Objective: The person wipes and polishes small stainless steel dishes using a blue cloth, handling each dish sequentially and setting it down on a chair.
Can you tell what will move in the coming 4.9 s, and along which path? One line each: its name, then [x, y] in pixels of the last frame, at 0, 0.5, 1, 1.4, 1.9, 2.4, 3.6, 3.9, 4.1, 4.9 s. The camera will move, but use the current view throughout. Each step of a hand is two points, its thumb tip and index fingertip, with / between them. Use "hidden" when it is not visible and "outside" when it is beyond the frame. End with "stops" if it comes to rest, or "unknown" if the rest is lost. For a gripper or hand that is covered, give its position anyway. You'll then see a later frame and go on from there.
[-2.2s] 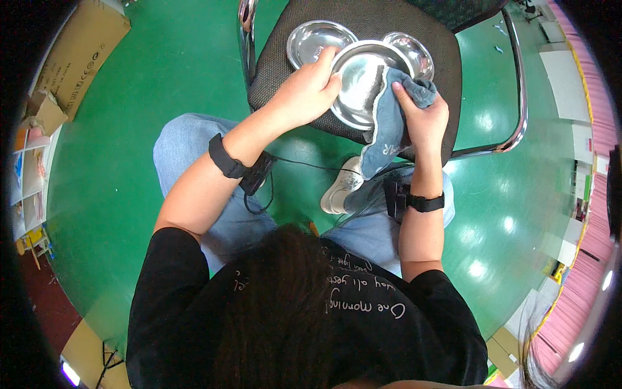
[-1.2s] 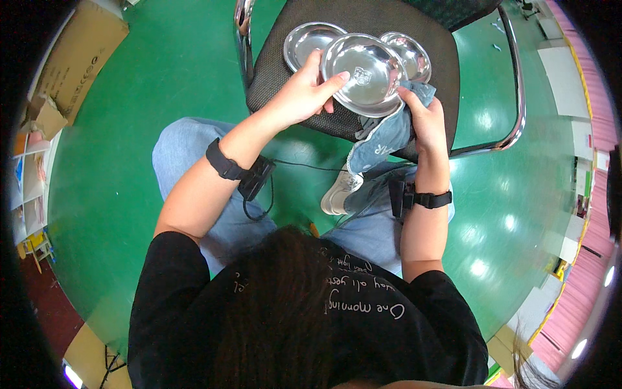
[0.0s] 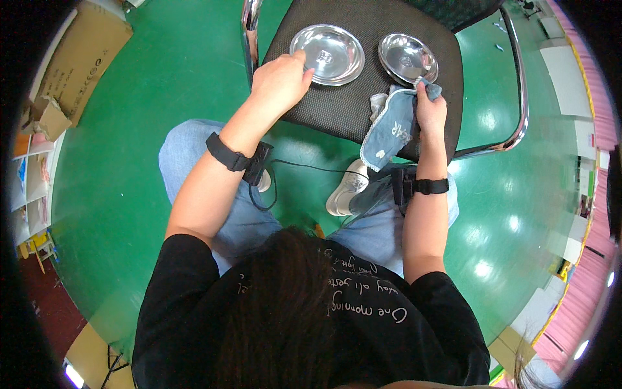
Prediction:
blue cloth with white lettering: [394, 124] [393, 120] [398, 114] [408, 114] [417, 127] [393, 164] [386, 114] stops
small stainless steel dish: [408, 59] [443, 73] stops
small stainless steel dish: [327, 53] [327, 54] [345, 56] [376, 79] [385, 72] [381, 78] [403, 78] [398, 78] [397, 76] [409, 87]
left hand: [311, 70]/[299, 64] [304, 63]/[295, 54] [309, 56]/[303, 31] [343, 75]/[340, 59] [348, 78]/[346, 56] [346, 77]/[346, 52] [354, 90]/[356, 59] [353, 91]/[356, 57] [349, 88]/[349, 53] [355, 95]/[354, 61]
right hand: [421, 82]/[421, 88] [412, 78]/[417, 87] [435, 82]/[417, 92] [455, 107]/[435, 96] [407, 152]/[440, 114] [399, 184]/[394, 171] [386, 93]/[444, 74] [405, 83]/[440, 69] [402, 86]/[412, 70] [391, 87]/[396, 77]

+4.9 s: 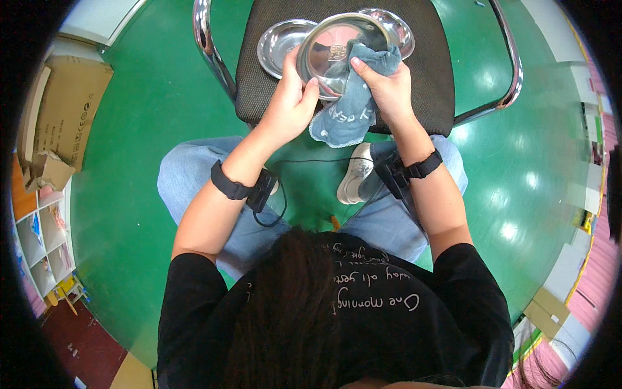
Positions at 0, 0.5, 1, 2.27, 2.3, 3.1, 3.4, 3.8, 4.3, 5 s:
blue cloth with white lettering: [356, 95] [359, 96] [366, 101] [348, 101] [347, 101] [363, 108] [351, 100] [355, 116] [358, 110] [348, 111]
small stainless steel dish: [345, 56] [344, 54] [342, 67] [331, 60] [329, 60] [340, 82] [334, 60] [333, 74] [336, 81] [333, 117]
left hand: [315, 81]/[306, 46] [316, 73]/[310, 38] [310, 77]/[316, 41] [305, 71]/[294, 39] [302, 70]/[291, 36] [320, 80]/[321, 45] [323, 72]/[303, 39] [308, 58]/[312, 35] [321, 63]/[326, 40] [331, 76]/[339, 68]
right hand: [353, 63]/[358, 50] [358, 58]/[362, 55] [356, 71]/[368, 53] [348, 71]/[353, 59] [344, 75]/[350, 59] [360, 63]/[372, 62] [352, 72]/[356, 61] [339, 91]/[359, 59] [349, 72]/[365, 67] [339, 124]/[329, 51]

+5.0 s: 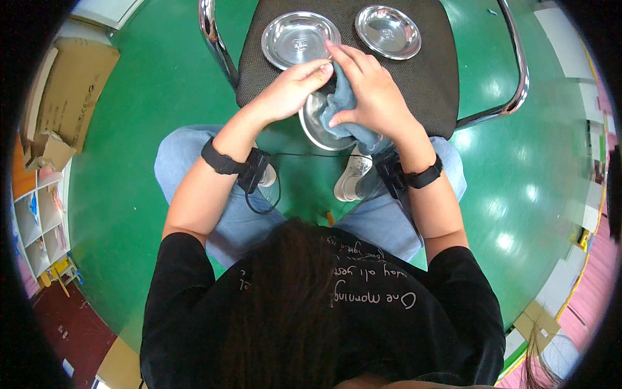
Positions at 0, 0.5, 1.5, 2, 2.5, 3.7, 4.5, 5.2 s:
blue cloth with white lettering: [346, 107] [337, 105] [358, 108] [358, 99] [363, 102] [349, 100] [353, 106] [351, 123]
small stainless steel dish: [331, 112] [330, 113] [330, 86] [339, 55] [342, 66] [342, 53] [338, 61] [319, 123]
left hand: [331, 71]/[340, 64] [333, 72]/[342, 68] [314, 49]/[320, 36] [324, 64]/[313, 38] [319, 75]/[330, 50] [322, 62]/[311, 41] [308, 58]/[312, 32] [312, 99]/[320, 87]
right hand: [336, 120]/[331, 46] [322, 113]/[334, 50] [340, 102]/[355, 48] [360, 64]/[365, 56] [362, 65]/[369, 54] [361, 63]/[363, 54] [358, 70]/[359, 59] [334, 105]/[328, 85]

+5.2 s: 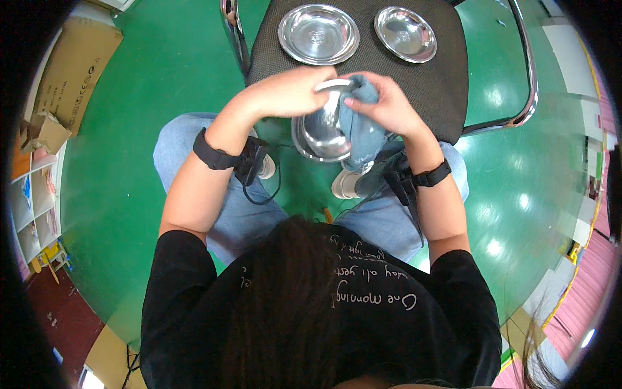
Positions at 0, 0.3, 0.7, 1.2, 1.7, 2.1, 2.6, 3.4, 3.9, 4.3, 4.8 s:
blue cloth with white lettering: [362, 124] [360, 106] [358, 105] [360, 110] [351, 132] [377, 109] [372, 116] [363, 114] [371, 100] [359, 106] [370, 101]
small stainless steel dish: [328, 121] [364, 55] [359, 53] [344, 78] [321, 136] [340, 93] [343, 89] [333, 85] [337, 65] [335, 34] [350, 35]
left hand: [324, 96]/[333, 84] [338, 57]/[328, 36] [329, 56]/[316, 29] [317, 69]/[326, 38] [312, 116]/[318, 109] [327, 65]/[331, 49] [320, 60]/[324, 44] [315, 54]/[317, 40] [309, 41]/[306, 26] [315, 36]/[301, 24] [323, 50]/[323, 45]
right hand: [345, 104]/[341, 83] [380, 63]/[381, 57] [372, 65]/[374, 57] [362, 76]/[369, 62] [336, 120]/[325, 87] [372, 67]/[367, 52] [381, 84]/[361, 78] [355, 76]/[350, 78] [371, 59]/[375, 61] [359, 68]/[357, 69] [389, 55]/[389, 52]

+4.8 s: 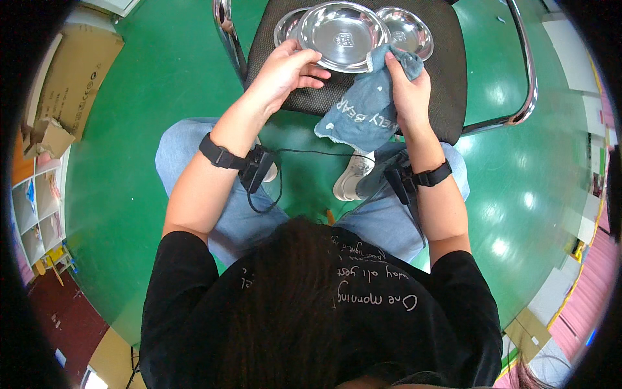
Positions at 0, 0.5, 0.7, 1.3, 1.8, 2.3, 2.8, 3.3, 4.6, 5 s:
blue cloth with white lettering: [368, 102] [363, 106] [378, 101] [398, 94] [398, 94] [395, 91] [382, 87] [373, 96] stops
small stainless steel dish: [343, 37] [346, 36] [381, 29] [408, 33] [403, 33] stops
small stainless steel dish: [291, 29] [291, 29] [291, 29] [291, 29] [291, 29] [316, 40] [322, 33] [337, 37] [342, 36] [363, 51]
left hand: [319, 53]/[320, 48] [336, 68]/[326, 54] [333, 65]/[333, 52] [297, 53]/[274, 63] [300, 54]/[275, 64] [291, 50]/[274, 55] [294, 38]/[287, 39] [313, 53]/[307, 20] [321, 65]/[310, 26] [339, 86]/[334, 36]
right hand: [386, 55]/[386, 52] [375, 62]/[377, 59] [406, 54]/[408, 53] [430, 52]/[433, 55] [427, 49]/[440, 51] [412, 42]/[423, 42] [392, 70]/[405, 36] [371, 72]/[400, 29] [377, 69]/[383, 43] [371, 62]/[384, 47]

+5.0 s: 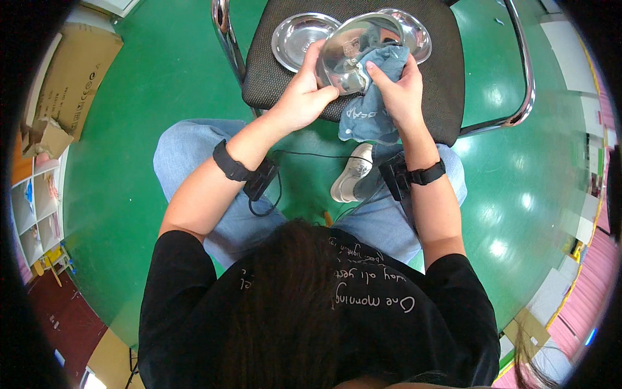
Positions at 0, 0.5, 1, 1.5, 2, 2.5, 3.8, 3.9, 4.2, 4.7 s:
blue cloth with white lettering: [372, 99] [371, 99] [369, 100] [367, 105] [361, 103] [357, 108] stops
small stainless steel dish: [360, 53] [360, 52] [358, 63] [344, 78] [354, 53] [351, 68] [348, 71] [352, 65] [350, 66] [355, 77]
left hand: [336, 88]/[331, 38] [333, 83]/[333, 39] [322, 77]/[337, 43] [308, 84]/[333, 46] [331, 55]/[325, 24] [340, 59]/[348, 30] [336, 61]/[336, 32] [336, 64]/[334, 33] [335, 74]/[331, 39] [344, 64]/[351, 43]
right hand: [368, 64]/[381, 49] [370, 62]/[377, 57] [362, 70]/[394, 61] [364, 73]/[383, 58] [371, 65]/[369, 63] [348, 87]/[373, 65] [370, 62]/[378, 62] [371, 62]/[379, 61] [355, 77]/[366, 64] [357, 74]/[376, 64]

